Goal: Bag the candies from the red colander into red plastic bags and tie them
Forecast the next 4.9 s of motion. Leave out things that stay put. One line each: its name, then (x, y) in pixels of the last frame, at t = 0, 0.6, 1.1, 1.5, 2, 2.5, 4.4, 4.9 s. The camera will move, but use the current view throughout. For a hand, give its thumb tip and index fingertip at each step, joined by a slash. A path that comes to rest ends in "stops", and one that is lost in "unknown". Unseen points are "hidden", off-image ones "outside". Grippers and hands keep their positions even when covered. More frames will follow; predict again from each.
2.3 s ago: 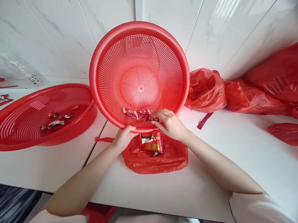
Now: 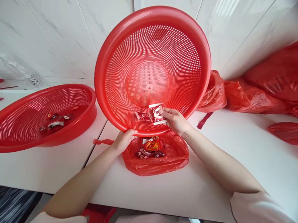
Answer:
large red plastic colander: (152, 73) (159, 76) (154, 75) (138, 74) (132, 74) (166, 26) (25, 122) (25, 122)
red plastic colander with a square patch: (48, 116) (48, 116) (48, 116) (48, 116) (48, 116) (33, 117) (128, 93) (128, 93)
red and white candy packet: (157, 114) (156, 145) stops
red and white candy packet: (143, 116) (146, 118) (157, 111) (154, 120) (135, 151) stops
left hand: (138, 130)/(143, 121) (141, 133)/(146, 125) (139, 131)/(145, 122) (133, 126)/(140, 123) (125, 122)/(134, 120) (82, 122)/(81, 117) (121, 128)/(116, 134) (129, 145)/(123, 150)
right hand: (159, 111)/(156, 111) (153, 124)/(149, 121) (159, 112)/(156, 111) (157, 124)/(151, 124) (161, 119)/(161, 106) (198, 93)/(209, 83) (121, 124)/(113, 114) (191, 140)/(187, 144)

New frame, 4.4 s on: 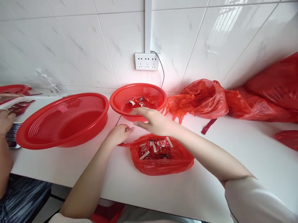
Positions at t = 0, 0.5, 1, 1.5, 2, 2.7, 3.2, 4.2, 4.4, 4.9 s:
red plastic bag: (161, 156) (164, 153) (198, 131) (193, 126) (194, 113) (193, 128) (178, 135) (177, 130) (181, 123) (183, 126)
left hand: (133, 128)/(128, 134) (140, 142)/(134, 148) (131, 93)/(125, 103) (175, 105)/(178, 96) (170, 97)/(177, 97) (180, 114)/(183, 111) (175, 105)/(177, 130) (173, 127)/(179, 123) (170, 109)/(175, 106) (177, 111)/(180, 111)
right hand: (136, 123)/(129, 115) (195, 141)/(192, 145) (256, 82)/(252, 78) (172, 110)/(173, 115) (239, 78)/(243, 63) (201, 103)/(196, 103) (183, 113)/(176, 114) (177, 119)/(167, 108) (177, 121)/(167, 106) (179, 114)/(173, 113)

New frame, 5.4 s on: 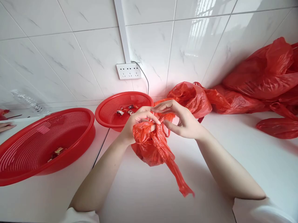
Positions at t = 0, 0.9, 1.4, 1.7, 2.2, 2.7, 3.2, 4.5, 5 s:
red plastic bag: (152, 146) (155, 132) (168, 139) (167, 142) (233, 124) outside stops
red plastic bag: hidden hidden hidden hidden (172, 108) (172, 108) (167, 109) (157, 141) (155, 150)
left hand: (158, 128)/(159, 125) (144, 111)/(151, 108) (146, 126)/(139, 132) (146, 128)/(146, 129) (145, 129)/(147, 125) (149, 131)/(150, 130) (153, 134)/(154, 135) (150, 135)/(149, 139) (157, 149)/(158, 154)
right hand: (164, 122)/(162, 114) (177, 116)/(178, 122) (191, 124)/(200, 130) (171, 139)/(164, 127) (243, 118)/(251, 119) (231, 85)/(227, 85) (167, 124)/(167, 123) unknown

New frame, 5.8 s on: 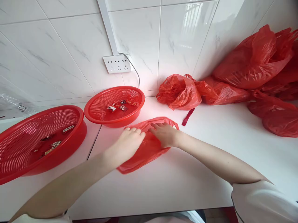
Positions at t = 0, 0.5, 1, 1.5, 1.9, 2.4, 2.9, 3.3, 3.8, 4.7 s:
red plastic colander with a square patch: (115, 106) (115, 106) (115, 106) (115, 106) (113, 107) (127, 101) (126, 95) (123, 94) (119, 96) (124, 94)
red plastic bag: (147, 145) (140, 153) (139, 146) (141, 146) (141, 153) stops
small red and gold candy: hidden hidden hidden hidden hidden hidden hidden (148, 126) (145, 141) (145, 157)
left hand: (136, 146)/(140, 143) (137, 150)/(138, 140) (134, 153)/(137, 134) (133, 141)/(134, 135) (117, 123)/(124, 126) (125, 134)/(124, 135) (127, 134)/(129, 131) (125, 133)/(127, 130) (124, 131)/(125, 130) (126, 133)/(128, 128)
right hand: (160, 144)/(152, 132) (152, 144)/(146, 138) (156, 141)/(156, 137) (154, 148)/(145, 134) (140, 147)/(132, 140) (158, 122)/(152, 120) (147, 132)/(143, 125) (147, 135)/(142, 130) (146, 135)/(136, 134) (147, 127)/(144, 118)

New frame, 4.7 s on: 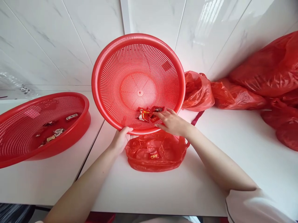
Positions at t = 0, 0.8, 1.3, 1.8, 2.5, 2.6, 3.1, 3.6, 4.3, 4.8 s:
red plastic colander with a square patch: (139, 84) (134, 80) (149, 86) (145, 83) (164, 83) (167, 83) (152, 86) (143, 94) (146, 94) (148, 94)
small red and gold candy: (155, 118) (157, 123) (163, 150) stops
small red and gold candy: hidden hidden hidden (157, 118) (157, 151) stops
red, yellow and white snack packet: (144, 115) (144, 115) (144, 115) (144, 115) (154, 120) (154, 120) (153, 113) (157, 112) (154, 115) (154, 117)
left hand: (133, 127)/(135, 122) (132, 127)/(135, 122) (138, 132)/(143, 126) (135, 130)/(140, 124) unknown
right hand: (156, 124)/(152, 113) (160, 125)/(151, 117) (160, 121)/(155, 120) (158, 118)/(156, 119) (152, 119)/(156, 119) (150, 121)/(154, 118) (152, 119)/(152, 112) (154, 116)/(154, 112) (155, 112)/(152, 115) (155, 110)/(152, 117)

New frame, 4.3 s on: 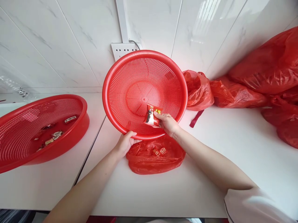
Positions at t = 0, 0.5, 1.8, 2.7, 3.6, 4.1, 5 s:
red plastic colander with a square patch: (145, 95) (146, 95) (143, 95) (146, 97) (149, 89) (146, 87) (156, 91)
red, yellow and white snack packet: (153, 116) (153, 118) (153, 147) stops
small dark wrapped candy: hidden hidden (158, 118) (159, 116) (171, 158) stops
dark pink and white candy packet: hidden hidden hidden (152, 125) (156, 123) (156, 128) (167, 151)
small dark red candy: hidden hidden hidden (147, 120) (147, 120) (147, 120) (153, 127)
left hand: (138, 133)/(142, 128) (138, 133)/(142, 128) (131, 130)/(133, 128) (133, 132)/(133, 133) (135, 132)/(137, 133) (132, 130)/(133, 129) (137, 134)/(138, 134)
right hand: (154, 113)/(152, 115) (154, 110)/(151, 118) (151, 140)/(147, 130) (157, 118)/(153, 115) (158, 125)/(154, 122) (159, 123)/(154, 125) (153, 129)/(149, 128)

